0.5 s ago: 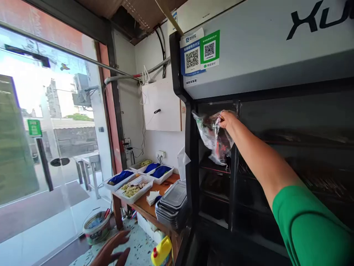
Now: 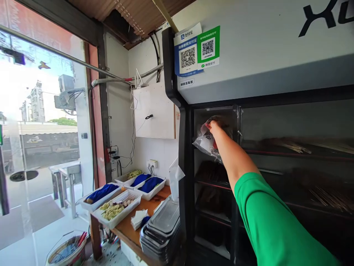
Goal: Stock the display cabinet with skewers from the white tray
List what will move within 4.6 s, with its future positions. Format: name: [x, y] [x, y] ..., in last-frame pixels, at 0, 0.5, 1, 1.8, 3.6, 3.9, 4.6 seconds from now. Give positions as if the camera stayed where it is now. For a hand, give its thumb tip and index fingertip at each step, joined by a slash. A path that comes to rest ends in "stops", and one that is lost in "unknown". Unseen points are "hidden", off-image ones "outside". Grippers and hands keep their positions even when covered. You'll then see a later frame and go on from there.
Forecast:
clear printed plastic bag: [208, 140] [208, 140] [207, 145] [207, 128] [193, 175] [193, 173] [195, 170]
bunch of yellow tofu skewers: hidden hidden [205, 138] [299, 200] hidden hidden [232, 154]
right hand: [210, 121]/[210, 119] [209, 126]/[213, 124] [212, 158]/[221, 160] outside unknown

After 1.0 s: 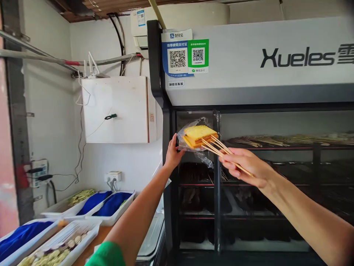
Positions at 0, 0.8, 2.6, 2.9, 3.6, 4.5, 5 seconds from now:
clear printed plastic bag: [195, 146] [196, 130] [178, 178] [179, 176] [180, 172] [182, 171] [182, 176]
bunch of yellow tofu skewers: [204, 139] [269, 178] hidden hidden [222, 152] [201, 137] [195, 136]
left hand: [185, 150]/[175, 133] [174, 117]/[177, 122] [193, 147]/[189, 143] unknown
right hand: [219, 156]/[223, 157] [337, 233]/[317, 226] unknown

